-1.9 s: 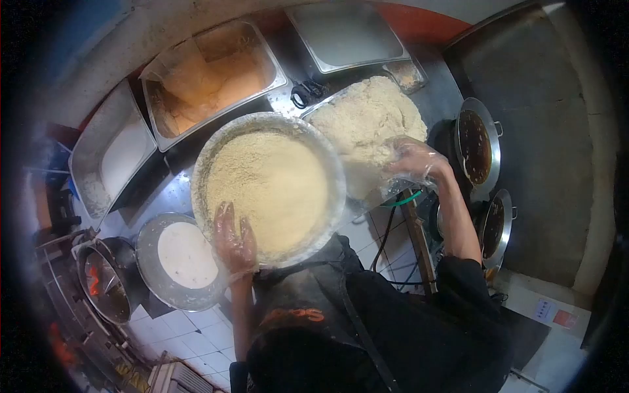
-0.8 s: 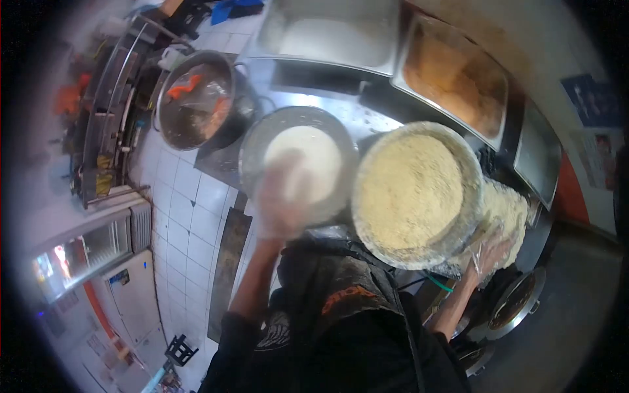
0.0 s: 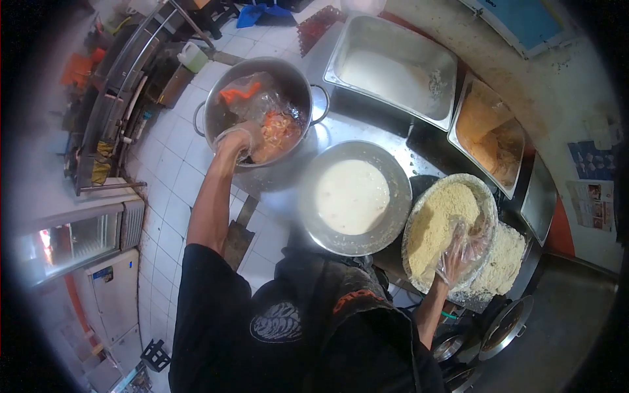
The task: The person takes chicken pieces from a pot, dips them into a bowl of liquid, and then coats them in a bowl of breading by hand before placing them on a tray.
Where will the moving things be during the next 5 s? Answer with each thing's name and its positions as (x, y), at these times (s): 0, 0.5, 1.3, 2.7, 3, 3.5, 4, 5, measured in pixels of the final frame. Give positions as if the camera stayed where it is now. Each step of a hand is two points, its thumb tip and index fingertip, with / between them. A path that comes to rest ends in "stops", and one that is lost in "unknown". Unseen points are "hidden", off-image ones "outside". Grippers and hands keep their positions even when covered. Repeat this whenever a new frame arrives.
chicken piece: (261, 147) (261, 147) (269, 131) (342, 189) (344, 185) (355, 192) (352, 199) (359, 194)
left hand: (260, 140)/(253, 131) (257, 153)/(254, 145) (261, 141)/(255, 138) (334, 181)/(339, 177) (335, 192)/(339, 179) (345, 194)/(345, 184) (326, 175)/(329, 175) (282, 185)/(284, 179)
right hand: (450, 226)/(479, 221) (444, 208)/(470, 197) (427, 204)/(452, 184) (333, 215)/(332, 191) (367, 189)/(368, 181) (365, 200)/(362, 187) (365, 205)/(358, 195) (366, 192)/(367, 184)

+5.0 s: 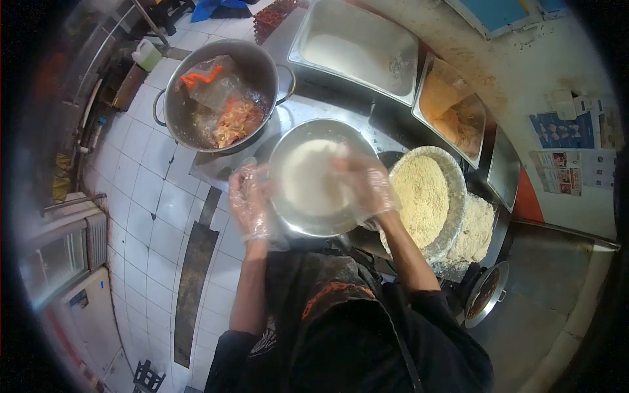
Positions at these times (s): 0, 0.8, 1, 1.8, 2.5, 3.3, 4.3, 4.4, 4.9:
chicken piece: (329, 172) (332, 170) (330, 171) (330, 183) (443, 211) (429, 200) (409, 191) (413, 190) (414, 193)
left hand: (251, 168)/(252, 162) (250, 166)/(248, 160) (246, 167)/(245, 161) (260, 162)/(254, 157) (331, 154)/(321, 141) (428, 226)/(407, 202) (414, 215)/(413, 209) (419, 215)/(417, 209) (416, 203)/(418, 205)
right hand: (338, 168)/(337, 161) (341, 159)/(346, 157) (349, 165)/(354, 159) (339, 177)/(340, 170) (452, 204)/(450, 202) (425, 221)/(419, 225) (406, 181)/(403, 167) (412, 181)/(408, 166) (415, 185)/(407, 172)

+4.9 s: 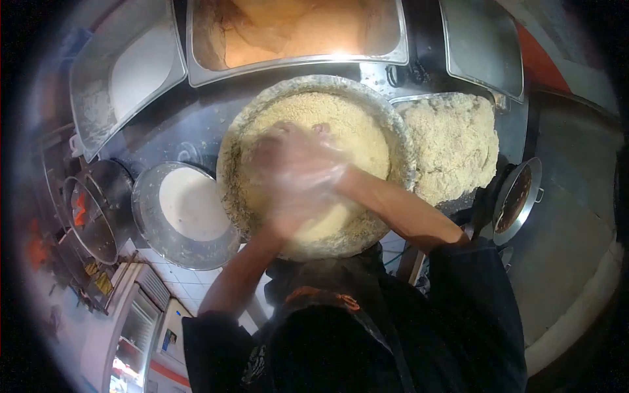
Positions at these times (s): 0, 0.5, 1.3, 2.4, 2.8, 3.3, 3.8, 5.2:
chicken piece: (295, 165) (285, 173) (297, 158) (297, 157) (284, 164) (273, 177) (292, 152) (336, 182)
left hand: (303, 179)/(322, 168) (309, 205)/(313, 187) (291, 166)/(275, 137) (323, 200)/(327, 182) (317, 206)/(312, 187) (308, 212)/(299, 198) (327, 189)/(327, 173) (303, 223)/(301, 197)
right hand: (279, 163)/(263, 146) (263, 189)/(245, 168) (311, 141)/(311, 121) (276, 170)/(267, 145) (262, 179)/(253, 156) (247, 183)/(251, 165) (280, 152)/(264, 135) (335, 172)/(359, 159)

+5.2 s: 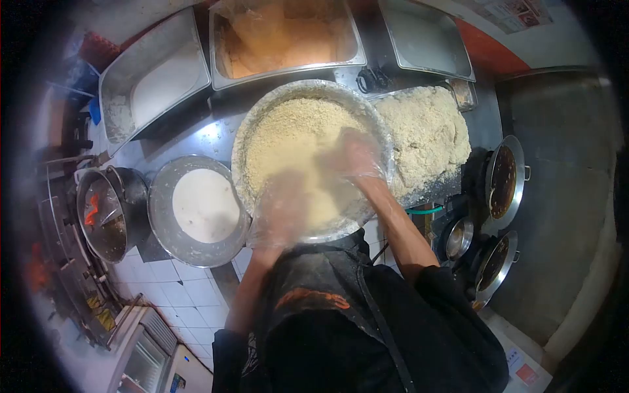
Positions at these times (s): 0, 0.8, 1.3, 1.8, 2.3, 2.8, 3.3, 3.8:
chicken piece: (329, 163) (326, 163) (344, 154) (467, 131) (449, 149) (422, 129) stops
chicken piece: hidden hidden hidden hidden hidden hidden (120, 225) (130, 208)
left hand: (305, 199)/(302, 173) (302, 194)/(302, 174) (298, 194)/(296, 173) (297, 192)/(296, 170) (299, 191)/(297, 170) (284, 205)/(279, 184) (106, 224)/(102, 220) (129, 211)/(126, 204)
right hand: (327, 152)/(345, 143) (316, 152)/(333, 144) (357, 149)/(364, 140) (482, 127)/(474, 121) (463, 157)/(459, 154) (430, 141)/(442, 129) (372, 124)/(398, 102) (281, 149)/(309, 107)

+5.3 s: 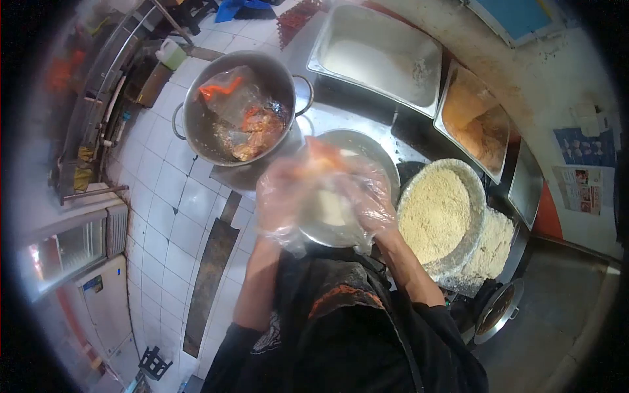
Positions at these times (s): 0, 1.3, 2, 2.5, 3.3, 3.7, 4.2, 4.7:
chicken piece: (319, 162) (351, 207) (361, 214) (358, 209) (356, 220) (361, 217) (361, 209) (354, 203)
left hand: (316, 176)/(303, 167) (355, 170)/(345, 190) (366, 212)/(361, 206) (354, 192)/(356, 190) (352, 186)/(359, 195) (357, 203)/(356, 198) (351, 186)/(353, 189) (352, 178)/(347, 182)
right hand: (334, 180)/(334, 166) (363, 210)/(360, 196) (374, 206)/(376, 196) (361, 216)/(361, 198) (371, 219)/(371, 208) (375, 212)/(380, 199) (358, 210)/(358, 197) (355, 204)/(361, 188)

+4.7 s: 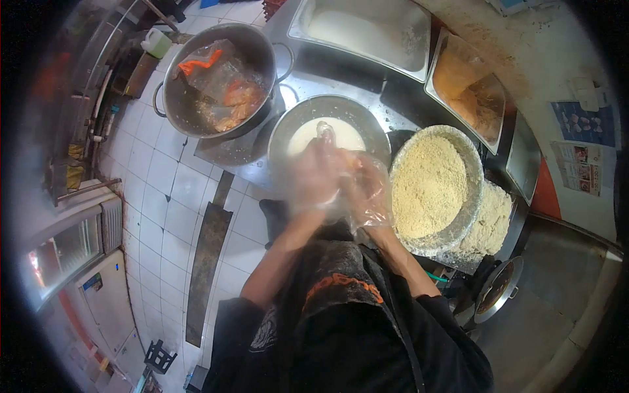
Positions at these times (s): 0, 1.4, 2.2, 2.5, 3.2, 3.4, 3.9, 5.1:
chicken piece: (340, 169) (334, 176) (325, 175) (343, 155) (378, 150) (331, 165) (334, 165) (422, 180)
left hand: (336, 141)/(333, 148) (304, 155)/(309, 162) (261, 166)/(266, 167) (260, 159)/(269, 164) (254, 157)/(264, 161) (258, 156)/(269, 161) (270, 148)/(279, 151) (418, 213)/(400, 200)
right hand: (341, 169)/(347, 153) (348, 168)/(351, 157) (328, 163)/(326, 166) (350, 142)/(349, 140) (372, 164)/(388, 137) (344, 158)/(349, 154) (353, 159)/(346, 157) (430, 208)/(426, 209)

